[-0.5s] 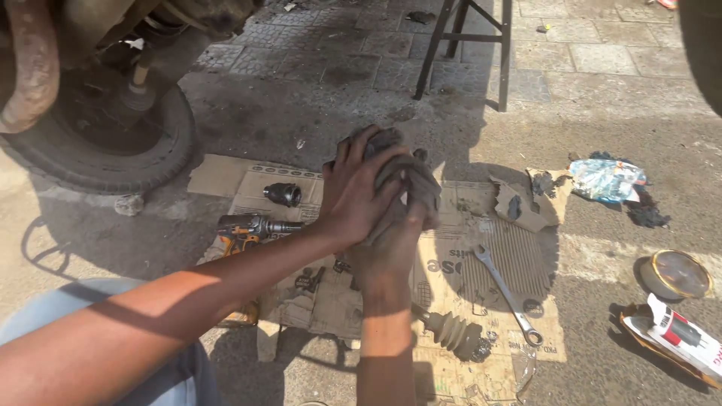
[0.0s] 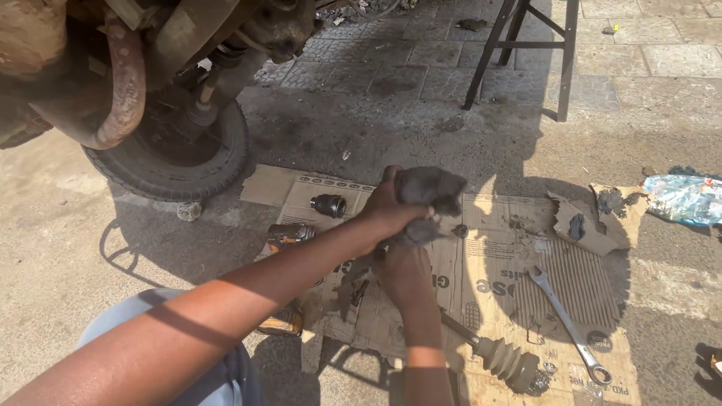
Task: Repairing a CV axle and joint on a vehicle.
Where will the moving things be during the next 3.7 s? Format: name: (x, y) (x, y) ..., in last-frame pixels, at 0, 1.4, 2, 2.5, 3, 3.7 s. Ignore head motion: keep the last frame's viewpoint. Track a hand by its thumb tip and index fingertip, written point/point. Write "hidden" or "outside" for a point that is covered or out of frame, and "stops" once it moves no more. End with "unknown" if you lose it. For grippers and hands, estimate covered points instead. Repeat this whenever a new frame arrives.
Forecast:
dark grey rag: (423, 205) (419, 271) (429, 204) (448, 248) (506, 303) (594, 387)
left hand: (406, 197)/(400, 176) (455, 233)/(414, 222) (437, 207)/(419, 188) (427, 260)/(420, 258) (449, 291)/(515, 283) (399, 298)/(396, 290)
right hand: (375, 249)/(384, 224) (434, 254)/(443, 218) (404, 233)/(398, 229) (463, 236)/(458, 223) unknown

